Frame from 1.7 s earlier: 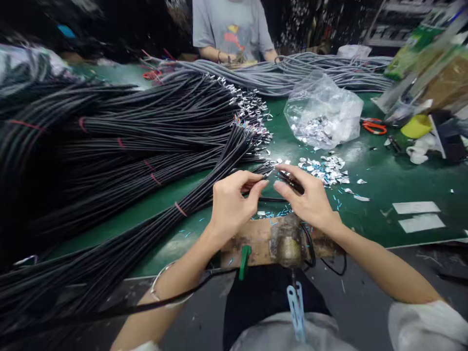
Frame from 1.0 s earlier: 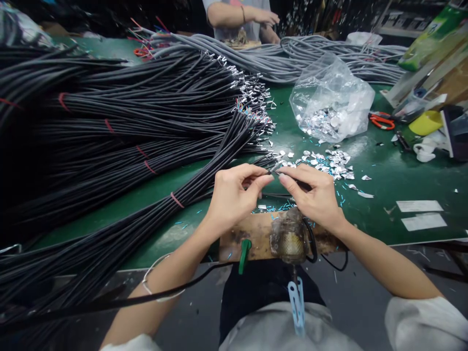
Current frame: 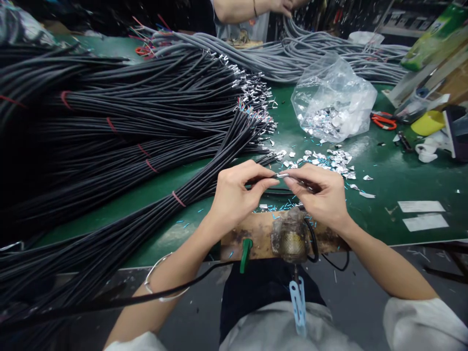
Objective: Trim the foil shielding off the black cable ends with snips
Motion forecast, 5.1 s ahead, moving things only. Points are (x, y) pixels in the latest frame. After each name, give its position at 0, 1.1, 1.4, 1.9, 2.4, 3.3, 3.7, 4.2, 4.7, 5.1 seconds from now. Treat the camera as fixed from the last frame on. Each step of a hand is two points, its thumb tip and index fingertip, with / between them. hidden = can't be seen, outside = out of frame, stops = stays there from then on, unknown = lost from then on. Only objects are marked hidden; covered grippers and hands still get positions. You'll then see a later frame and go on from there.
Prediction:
black thread snips: (307, 184) (308, 185) (305, 187) (304, 182) (307, 185) (308, 187) (308, 180) (300, 172) (307, 167) (313, 172)
left hand: (276, 179)/(276, 178) (282, 183)/(278, 184) (282, 187)/(275, 191) (269, 180)/(272, 187) (271, 178)/(269, 180) (274, 177)/(271, 178) (279, 178)/(274, 186) (280, 187)/(277, 185) (280, 180)/(269, 200) (278, 179)/(272, 195)
right hand: (288, 182)/(278, 177) (286, 182)/(280, 178) (288, 182)/(281, 181) (275, 187)/(283, 196) (288, 177)/(275, 175) (287, 178)/(277, 172) (288, 174)/(281, 172) (280, 186)/(285, 188) (296, 163)/(299, 167) (279, 183)/(284, 179)

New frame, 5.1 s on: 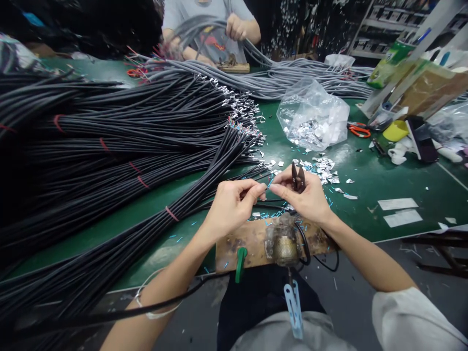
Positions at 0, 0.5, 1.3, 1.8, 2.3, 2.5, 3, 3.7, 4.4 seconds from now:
black thread snips: (298, 178) (292, 180) (301, 169) (292, 180) (293, 179) (295, 178) (294, 155) (294, 174) (293, 180)
black cable with foil-wrapped end: (259, 189) (262, 190) (263, 187) (262, 191) (257, 177) (259, 180) (260, 173) (257, 179) (258, 180)
left hand: (267, 186)/(264, 202) (269, 186)/(265, 205) (270, 187)/(269, 195) (269, 185)/(267, 198) (264, 177)/(268, 185) (268, 182)/(270, 190) (271, 175)/(268, 184) (266, 179)/(267, 187) (266, 183)/(264, 185)
right hand: (268, 190)/(273, 187) (273, 182)/(279, 186) (271, 184)/(277, 183) (272, 191)/(275, 190) (274, 178)/(273, 179) (275, 176)/(272, 180) (278, 161)/(275, 165) (276, 176)/(270, 176) (276, 179)/(270, 179)

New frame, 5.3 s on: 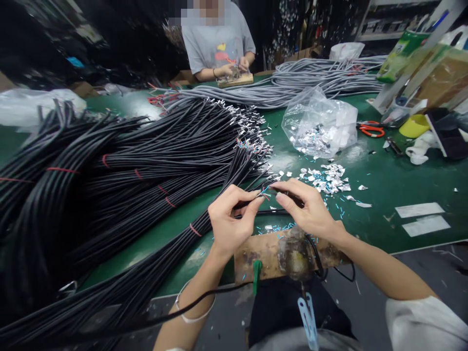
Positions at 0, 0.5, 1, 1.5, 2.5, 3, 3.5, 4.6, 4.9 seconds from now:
black thread snips: (294, 198) (295, 202) (294, 202) (294, 201) (295, 202) (295, 203) (299, 194) (292, 185) (296, 189)
black cable with foil-wrapped end: (256, 196) (258, 199) (257, 198) (258, 198) (259, 197) (259, 200) (265, 203) (266, 198) (267, 203)
left hand: (261, 199)/(260, 199) (262, 200)/(262, 200) (262, 200)/(261, 201) (262, 199)/(262, 201) (262, 199)/(260, 195) (265, 195)/(265, 211) (273, 204)/(271, 204) (272, 199)/(272, 199) (272, 201)/(271, 212)
right hand: (278, 194)/(270, 187) (274, 197)/(261, 196) (275, 197)/(265, 194) (275, 197)/(263, 195) (276, 196)/(267, 190) (275, 198)/(267, 195) (274, 201)/(279, 200) (274, 196)/(278, 196) (294, 183)/(292, 186)

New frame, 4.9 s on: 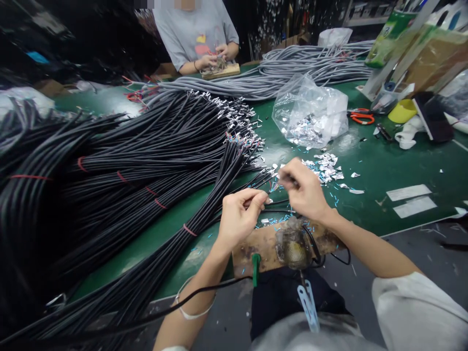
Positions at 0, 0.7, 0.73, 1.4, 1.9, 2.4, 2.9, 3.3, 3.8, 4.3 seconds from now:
black thread snips: (290, 180) (292, 191) (292, 192) (297, 191) (295, 191) (290, 188) (300, 177) (326, 152) (298, 176) (287, 179)
black cable with foil-wrapped end: hidden hidden hidden hidden hidden hidden hidden hidden (275, 197) (257, 185)
left hand: (266, 194)/(266, 205) (264, 191)/(264, 204) (264, 191)/(264, 204) (261, 189)/(263, 201) (260, 189)/(263, 196) (263, 190)/(264, 198) (267, 189)/(266, 201) (271, 196)/(271, 196) (277, 199)/(279, 198) (259, 191)/(263, 179)
right hand: (288, 174)/(286, 177) (274, 190)/(271, 193) (273, 192)/(271, 195) (279, 189)/(271, 185) (278, 187)/(268, 180) (270, 191)/(267, 192) (274, 189)/(280, 189) (313, 146)/(294, 157) (283, 173)/(282, 184) (274, 185)/(269, 168)

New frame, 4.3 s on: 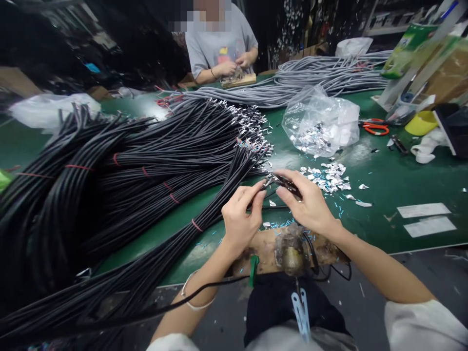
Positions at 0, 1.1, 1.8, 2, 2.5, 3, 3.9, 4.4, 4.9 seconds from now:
black thread snips: (289, 185) (296, 197) (284, 220) (294, 201) (297, 195) (295, 198) (289, 196) (291, 201) (293, 200)
black cable with foil-wrapped end: (260, 188) (264, 200) (265, 207) (261, 193) (264, 197) (265, 198) (253, 199) (254, 200) (256, 197)
left hand: (262, 195)/(266, 183) (272, 201)/(271, 201) (276, 202)/(266, 222) (267, 191)/(266, 203) (273, 198)/(271, 201) (271, 200)/(272, 197) (257, 200)/(256, 203) (256, 200)/(255, 203) (259, 199)/(257, 199)
right hand: (275, 190)/(273, 174) (274, 195)/(273, 192) (277, 207)/(267, 208) (293, 184)/(280, 179) (274, 194)/(272, 194) (280, 198)/(276, 199) (275, 195)/(265, 185) (272, 197)/(260, 196) (275, 195)/(266, 192)

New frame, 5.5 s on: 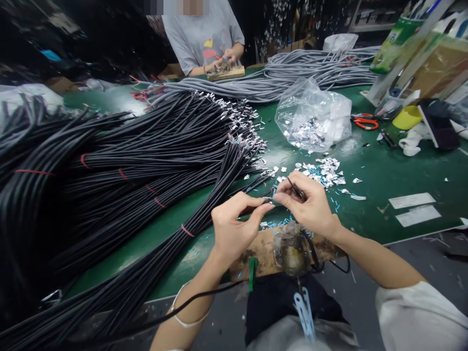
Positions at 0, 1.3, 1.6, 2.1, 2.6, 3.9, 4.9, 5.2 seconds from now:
black thread snips: (296, 190) (298, 184) (294, 193) (299, 188) (290, 185) (291, 199) (289, 185) (289, 186)
black cable with foil-wrapped end: (264, 202) (263, 200) (266, 200) (261, 202) (256, 195) (252, 199) (263, 198) (263, 199)
left hand: (269, 206)/(266, 206) (272, 204)/(267, 205) (272, 200)/(270, 211) (267, 196)/(265, 211) (262, 197)/(262, 198) (251, 201)/(255, 204) (269, 199)/(269, 202) (266, 196)/(268, 210)
right hand: (271, 196)/(279, 198) (269, 198)/(279, 196) (277, 198)/(279, 199) (298, 175)/(294, 179) (273, 189)/(270, 177) (270, 195)/(261, 192) (269, 198)/(274, 199) (270, 198)/(275, 199)

